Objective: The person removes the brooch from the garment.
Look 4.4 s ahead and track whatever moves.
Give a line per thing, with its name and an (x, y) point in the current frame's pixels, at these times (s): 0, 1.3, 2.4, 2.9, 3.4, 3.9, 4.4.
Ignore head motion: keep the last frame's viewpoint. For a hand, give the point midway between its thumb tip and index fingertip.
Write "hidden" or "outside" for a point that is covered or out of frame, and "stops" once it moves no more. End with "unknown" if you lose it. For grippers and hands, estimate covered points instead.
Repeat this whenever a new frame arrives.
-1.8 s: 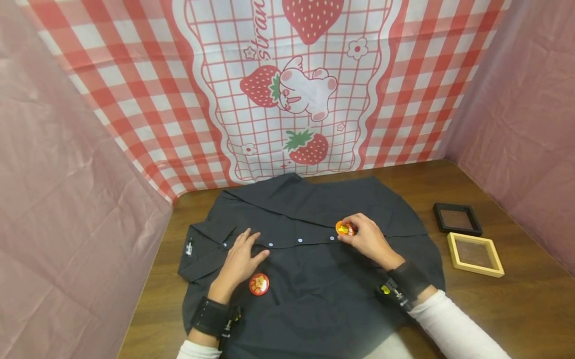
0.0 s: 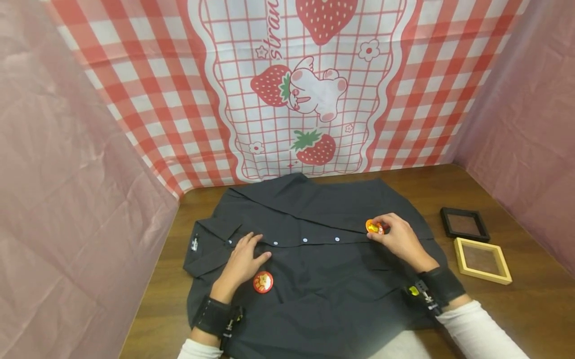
round orange badge: (375, 227) (399, 226) (424, 221) (433, 222) (441, 222) (443, 223) (453, 220)
right hand: (375, 228) (401, 228) (422, 221) (430, 223) (438, 222) (441, 222) (451, 221)

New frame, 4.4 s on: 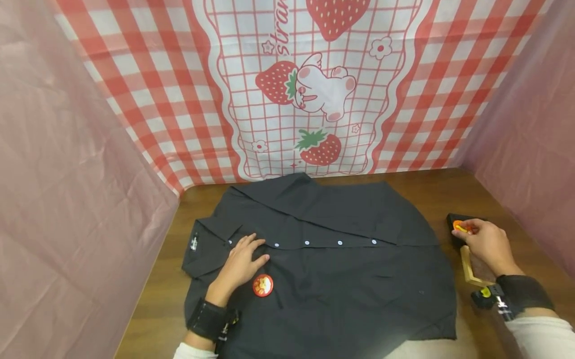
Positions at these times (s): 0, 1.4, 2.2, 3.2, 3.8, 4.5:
round orange badge: (462, 227) (468, 230) stops
right hand: (460, 228) (471, 230) (474, 234) (477, 235) (479, 237) (475, 233)

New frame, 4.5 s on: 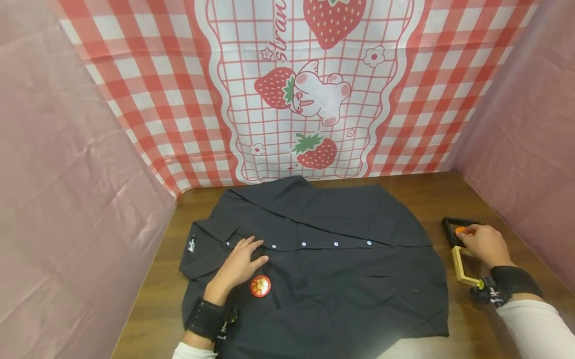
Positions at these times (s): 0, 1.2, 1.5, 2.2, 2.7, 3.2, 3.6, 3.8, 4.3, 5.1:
right hand: (465, 233) (460, 227) (456, 226) (439, 218) (432, 219) (423, 220) (420, 218) (416, 217) (406, 219) (395, 220)

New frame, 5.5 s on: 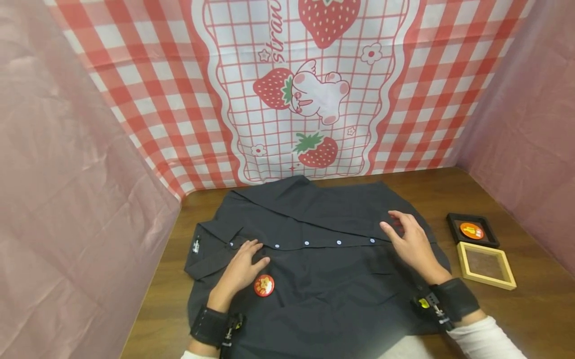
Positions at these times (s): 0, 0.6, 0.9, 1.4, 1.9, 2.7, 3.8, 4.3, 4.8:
right hand: (389, 218) (381, 220) (373, 226) (365, 228) (360, 230) (350, 230) (341, 237) (336, 241) (326, 244)

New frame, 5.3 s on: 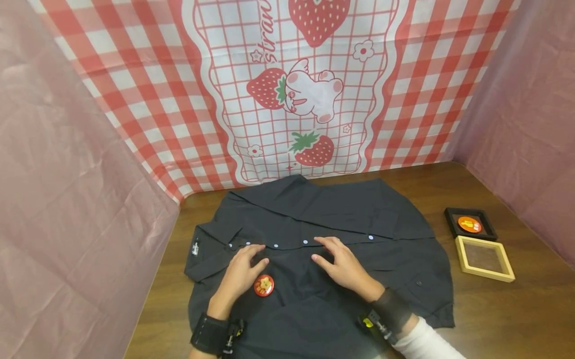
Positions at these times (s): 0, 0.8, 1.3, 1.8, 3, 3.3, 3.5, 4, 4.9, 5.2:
left hand: (272, 253) (271, 260) (270, 264) (271, 266) (269, 281) (266, 283) stops
right hand: (318, 247) (303, 255) (294, 262) (280, 277) (276, 290) (274, 291) (272, 291) (269, 291) stops

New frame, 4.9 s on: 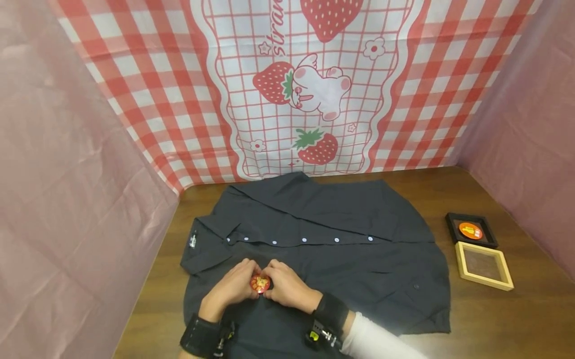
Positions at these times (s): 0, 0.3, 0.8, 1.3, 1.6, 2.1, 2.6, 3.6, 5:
round red badge with yellow star: (261, 283) (260, 282) (261, 280) (265, 270) (265, 267) (263, 264) (262, 265) (262, 263) (263, 261)
left hand: (264, 286) (265, 285) (264, 281) (269, 270) (268, 267) (268, 262) (266, 264) (267, 261) (266, 257)
right hand: (269, 286) (268, 284) (266, 280) (268, 274) (270, 273) (269, 265) (271, 266) (272, 266) (267, 263)

